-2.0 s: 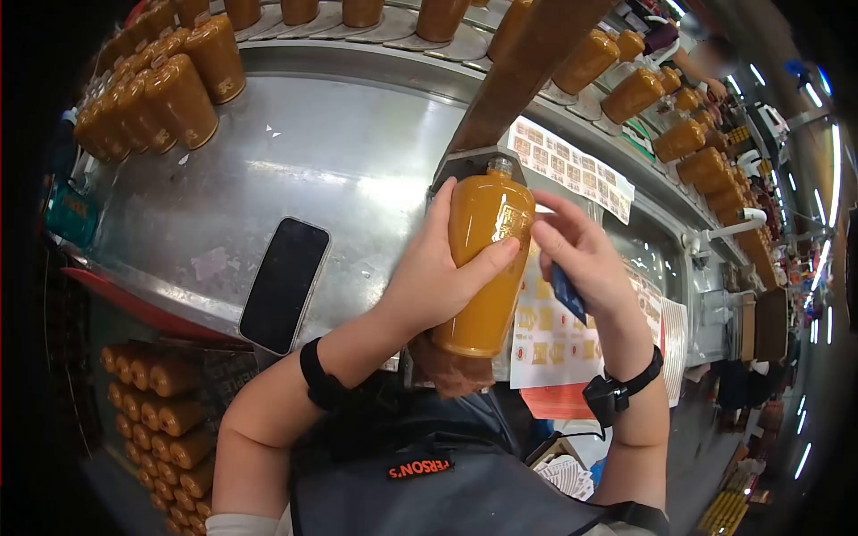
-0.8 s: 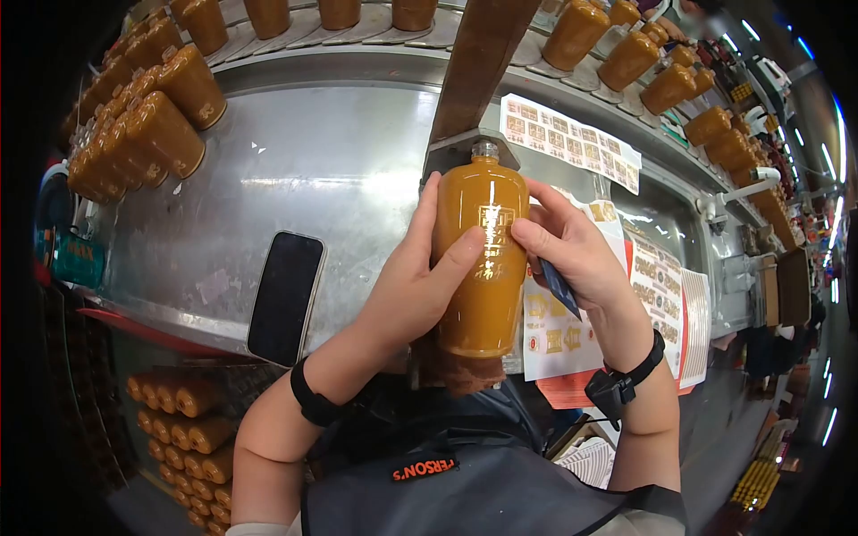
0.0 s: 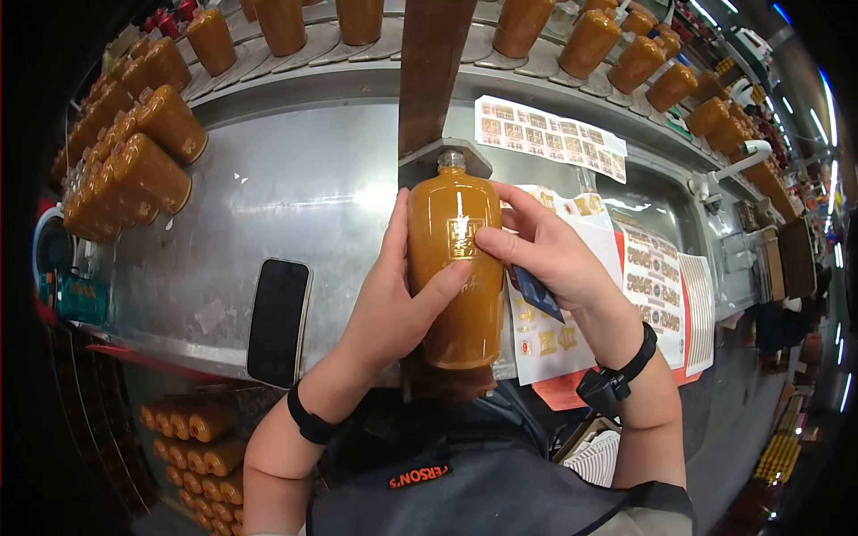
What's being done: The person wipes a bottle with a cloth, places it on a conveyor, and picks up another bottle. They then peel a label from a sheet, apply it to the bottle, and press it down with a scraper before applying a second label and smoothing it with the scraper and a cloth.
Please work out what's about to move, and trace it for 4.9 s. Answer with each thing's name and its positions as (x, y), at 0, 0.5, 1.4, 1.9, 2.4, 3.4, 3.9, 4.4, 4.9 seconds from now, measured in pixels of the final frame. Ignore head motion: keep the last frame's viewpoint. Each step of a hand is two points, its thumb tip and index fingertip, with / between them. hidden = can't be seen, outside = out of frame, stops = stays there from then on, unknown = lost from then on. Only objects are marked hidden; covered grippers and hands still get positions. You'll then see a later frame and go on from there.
dark blue scraper: (536, 292) (536, 295) (550, 257) (492, 232) (525, 143) (444, 323) (494, 334) (485, 327) (478, 320)
left hand: (466, 266)/(411, 195) (464, 270)/(405, 198) (469, 283)/(402, 203) (467, 286)/(401, 204) (468, 296)/(394, 211) (449, 360)/(390, 247) (447, 364)/(387, 246) (441, 358)/(380, 239) (437, 357)/(375, 235)
right hand: (478, 231)/(475, 190) (478, 237)/(475, 191) (524, 189)/(499, 184) (489, 248)/(475, 211) (523, 158)/(520, 134) (473, 344)/(454, 324) (485, 338)/(503, 313) (473, 328)/(495, 306) (465, 319)/(489, 298)

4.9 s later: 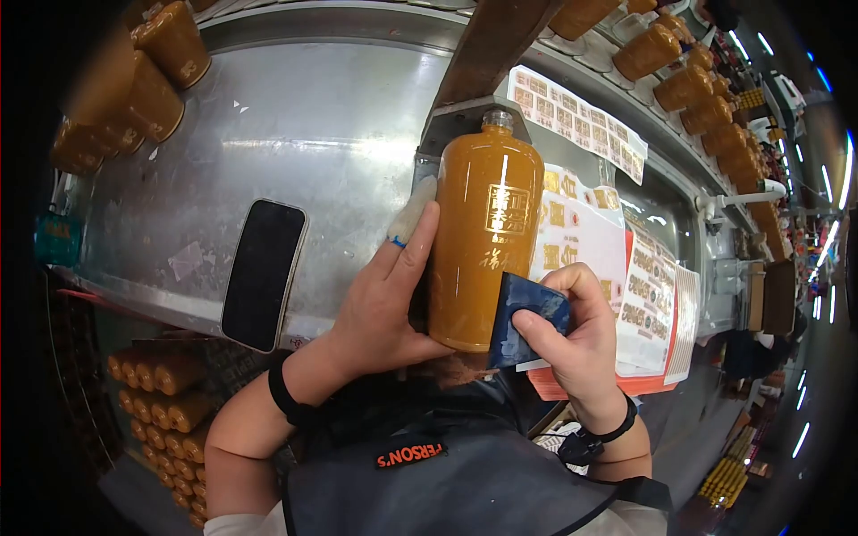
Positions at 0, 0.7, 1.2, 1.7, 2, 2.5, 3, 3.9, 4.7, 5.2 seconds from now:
amber bottle: hidden hidden hidden hidden hidden hidden hidden (211, 151) (224, 167) (234, 168)
dark blue scraper: (527, 319) (531, 170) (654, 146) (633, 192) (591, 197) (520, 161) outside outside (259, 208) (609, 205)
left hand: (466, 343)/(426, 203) (479, 104)/(492, 148) (460, 120)/(475, 155) unknown
right hand: (514, 317)/(542, 298) (579, 135)/(583, 101) (649, 162)/(652, 128) (629, 198)/(624, 176) (574, 194)/(587, 177) (505, 159)/(533, 141) outside outside (205, 161)/(272, 104) (580, 159)/(585, 182)

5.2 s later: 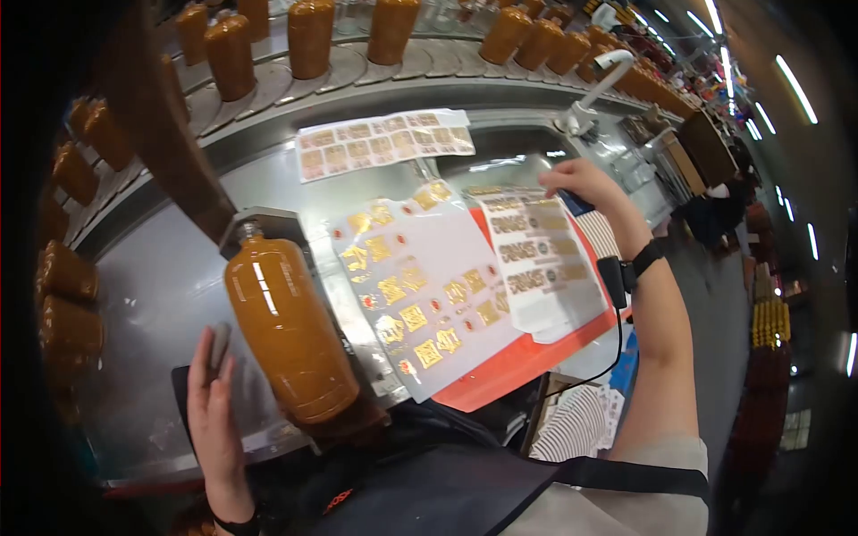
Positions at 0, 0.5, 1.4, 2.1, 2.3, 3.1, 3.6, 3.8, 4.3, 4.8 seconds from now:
dark blue scraper: (575, 201) (601, 299) (609, 284) (612, 278) (612, 276) (605, 222) (539, 165) (555, 159) (487, 422) (431, 430)
gold label strip with green seal: (547, 279) (547, 279) (552, 270) (554, 270) (555, 270) (545, 232) (499, 158) (509, 145) (337, 390) (317, 411)
left hand: (208, 375)/(208, 333) (201, 377)/(198, 329) (181, 390)/(186, 351) (175, 385)/(182, 351) (174, 382)/(183, 347) (170, 372)/(178, 338) (177, 385)/(174, 347) (186, 381)/(182, 343) (354, 394)/(337, 338) (251, 437)/(252, 429)
right hand: (541, 180)/(549, 193) (577, 276)/(594, 268) (586, 264)/(591, 265) (591, 262)/(594, 260) (590, 254)/(591, 257) (571, 187)/(570, 182) (522, 150)/(526, 147) (528, 124)/(529, 118) (413, 400)/(393, 398) (388, 391)/(388, 380)

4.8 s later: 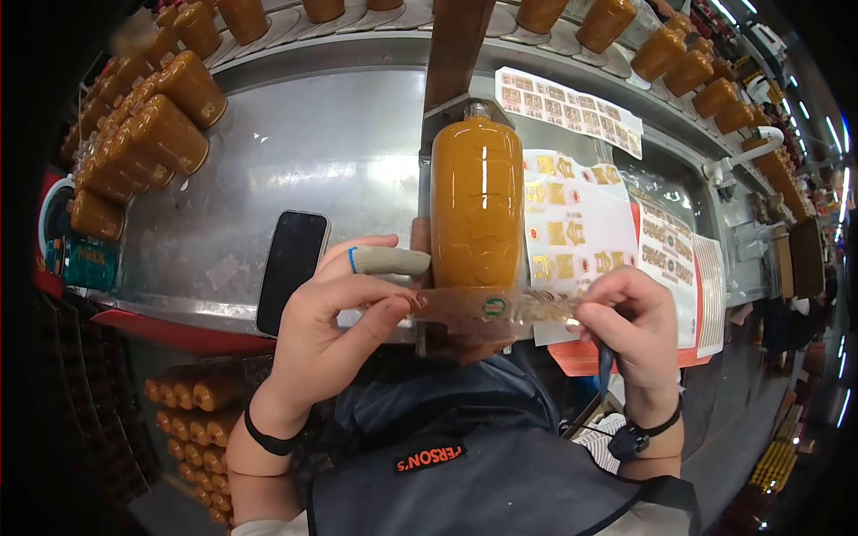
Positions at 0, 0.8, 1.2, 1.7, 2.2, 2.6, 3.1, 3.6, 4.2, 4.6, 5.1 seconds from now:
dark blue scraper: (605, 360) (585, 325) (583, 322) (578, 321) (570, 316) (567, 316) (570, 319) (565, 321) (564, 321) (559, 319) (586, 252)
gold label strip with green seal: (493, 308) (489, 266) (489, 264) (487, 266) (485, 266) (480, 268) (481, 269) (478, 269) (488, 263) (485, 264) (482, 266)
left hand: (406, 307)/(410, 300) (410, 264)/(412, 263) (410, 262)/(413, 259) (409, 261)/(411, 258) (410, 256)/(415, 242) (408, 233)/(397, 188) (471, 259)/(433, 191) (487, 320)/(442, 178) (478, 266)/(436, 186) stops
right hand: (582, 311)/(585, 302) (561, 266)/(561, 261) (558, 264)/(557, 260) (552, 262)/(551, 258) (547, 257)/(545, 252) (547, 259)/(542, 255) (549, 262)/(544, 257) (541, 264)/(535, 257) (536, 263)/(533, 264) (531, 262)/(527, 264) (606, 222)/(584, 214)

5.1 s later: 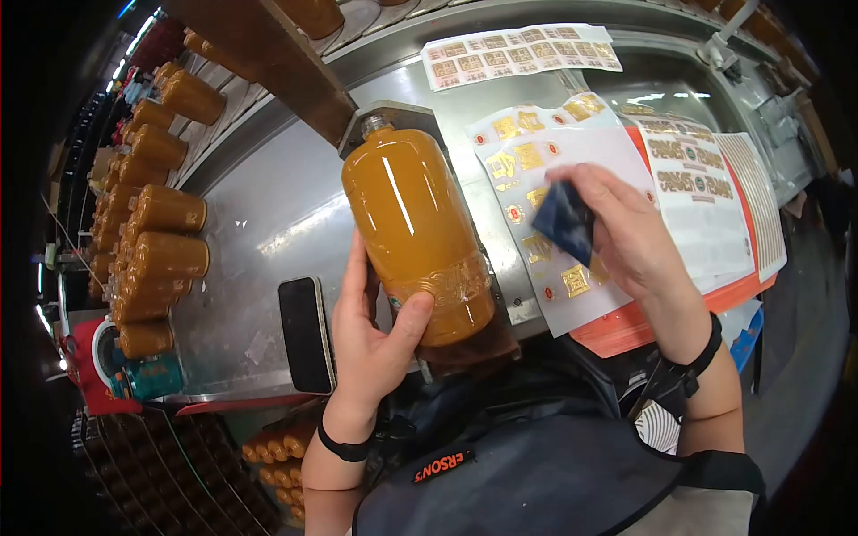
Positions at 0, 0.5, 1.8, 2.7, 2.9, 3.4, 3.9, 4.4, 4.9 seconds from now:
amber bottle: (416, 233) (416, 234) (409, 237) (397, 247) (392, 251) (406, 237) (388, 245) (396, 240) (396, 241)
dark blue scraper: (564, 222) (500, 276) (475, 198) (555, 291) (534, 280) (452, 186) (481, 250) (532, 259) (524, 262)
gold label strip with green seal: (440, 287) (434, 290) (434, 299) (426, 299) (422, 301) (437, 291) (402, 298) (418, 293) (419, 295)
left hand: (428, 295)/(368, 224) (423, 296)/(376, 227) (434, 331)/(346, 233) (428, 333)/(350, 241) (450, 353)/(338, 240) (450, 330)/(346, 230) (434, 331)/(327, 237) (392, 298)/(357, 234) (389, 299)/(357, 234)
right hand: (575, 176)/(548, 174) (510, 266)/(509, 244) (484, 226)/(460, 202) (554, 304)/(545, 285) (541, 293)/(534, 265) (455, 209)/(428, 188) (486, 258)/(465, 230) (532, 267)/(526, 239) (526, 270)/(516, 242)

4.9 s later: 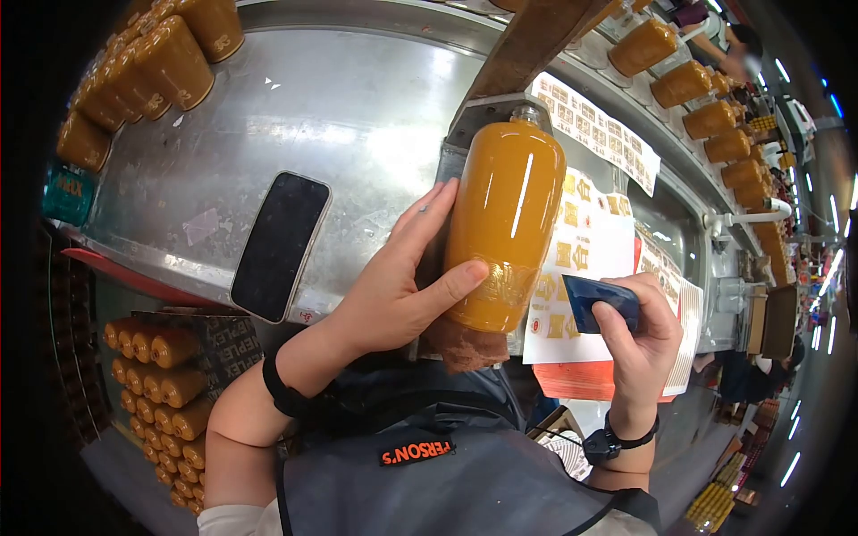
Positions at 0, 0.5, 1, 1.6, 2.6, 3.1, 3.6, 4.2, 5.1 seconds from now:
dark blue scraper: (598, 303) (579, 295) (472, 348) (495, 294) (484, 298) (515, 277) (466, 323) (480, 315) (475, 335)
gold label strip with green seal: (499, 283) (495, 283) (495, 283) (471, 278) (483, 282) stops
left hand: (479, 272)/(451, 189) (489, 335)/(455, 182) (489, 319)/(461, 182) (492, 324)/(477, 191) (477, 323)/(455, 175) (472, 326)/(459, 187) (469, 316)/(474, 209) (475, 329)/(457, 189) (471, 317)/(469, 209)
right hand: (594, 309)/(602, 287) (571, 309)/(583, 281) (509, 376)/(483, 343) (500, 301)/(487, 275) (527, 338)/(493, 317) (551, 314)/(526, 273) (503, 358)/(466, 322) (523, 340)/(493, 313) (511, 359)/(482, 318)

